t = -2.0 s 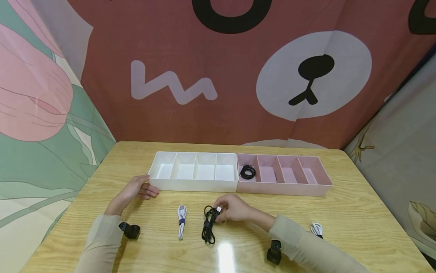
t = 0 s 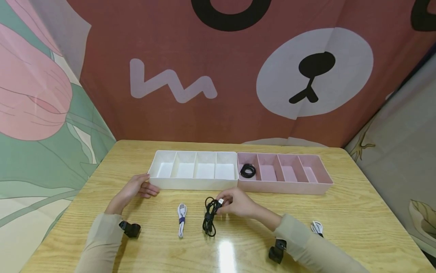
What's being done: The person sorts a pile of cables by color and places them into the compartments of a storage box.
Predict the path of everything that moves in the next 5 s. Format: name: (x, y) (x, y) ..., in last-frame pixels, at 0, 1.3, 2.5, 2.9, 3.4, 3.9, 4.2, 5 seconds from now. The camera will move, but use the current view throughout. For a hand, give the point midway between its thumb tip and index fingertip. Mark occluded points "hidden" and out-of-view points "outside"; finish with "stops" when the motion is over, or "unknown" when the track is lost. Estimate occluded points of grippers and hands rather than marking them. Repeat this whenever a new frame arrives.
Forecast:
bundled black USB cable: (211, 216) (213, 209) (223, 202) (227, 198) (230, 193) (235, 187) (238, 185) (247, 178)
right hand: (218, 209) (223, 202) (233, 196) (237, 192) (241, 187) (246, 183) (249, 181) (259, 174)

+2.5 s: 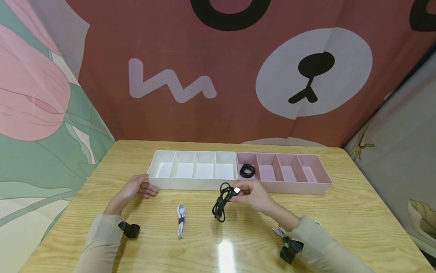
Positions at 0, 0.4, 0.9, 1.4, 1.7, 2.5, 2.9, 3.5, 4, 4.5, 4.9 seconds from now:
bundled black USB cable: (222, 202) (226, 198) (230, 193) (234, 187) (237, 185) (247, 178) (252, 173) (259, 167) (265, 163) (270, 160) (273, 158)
right hand: (233, 196) (237, 192) (241, 187) (245, 183) (249, 181) (259, 174) (264, 172) (271, 166) (277, 161) (283, 157) (285, 156)

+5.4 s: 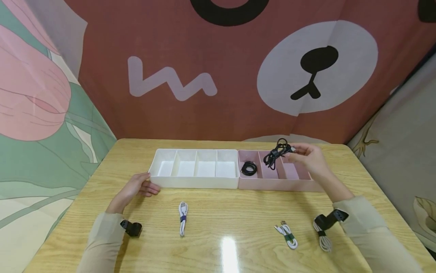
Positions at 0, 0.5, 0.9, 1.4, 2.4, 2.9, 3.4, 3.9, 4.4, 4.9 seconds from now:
bundled black USB cable: (276, 153) (276, 154) (276, 159) (274, 164) (271, 167) stops
right hand: (288, 151) (287, 151) (286, 155) (283, 160) (284, 161) (283, 163) (284, 165) (287, 168) (292, 171) (297, 176)

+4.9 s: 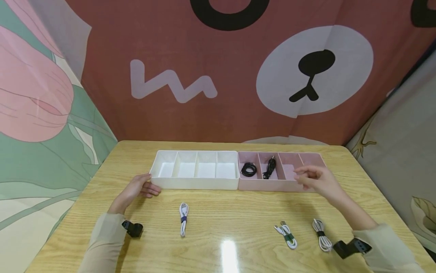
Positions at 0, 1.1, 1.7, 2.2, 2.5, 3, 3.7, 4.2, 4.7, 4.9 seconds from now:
right hand: (296, 176) (305, 192) (310, 201) (314, 206) (317, 210) (320, 216) (322, 223) (320, 227) stops

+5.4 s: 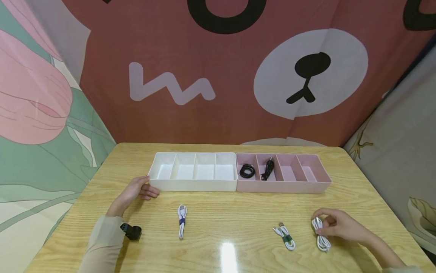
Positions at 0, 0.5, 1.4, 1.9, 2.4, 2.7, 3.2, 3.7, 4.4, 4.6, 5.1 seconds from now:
white cable with black strap: (320, 234) (321, 231) (317, 222) (315, 216) (313, 212) (311, 209) (308, 205) (304, 201) (294, 196) (292, 195) (285, 189)
right hand: (317, 226) (320, 223) (317, 213) (315, 207) (313, 204) (312, 202) (309, 197) (305, 193) (295, 187) (292, 186) (285, 181)

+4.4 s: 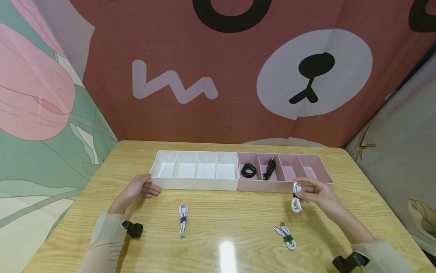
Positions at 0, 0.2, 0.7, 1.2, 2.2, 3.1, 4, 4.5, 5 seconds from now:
white cable with black strap: (296, 196) (294, 195) (287, 189) (281, 183) (269, 173) (260, 167) (242, 166) (233, 167) (223, 172)
right hand: (297, 188) (294, 186) (287, 181) (281, 175) (268, 165) (259, 159) (242, 159) (233, 160) (233, 157)

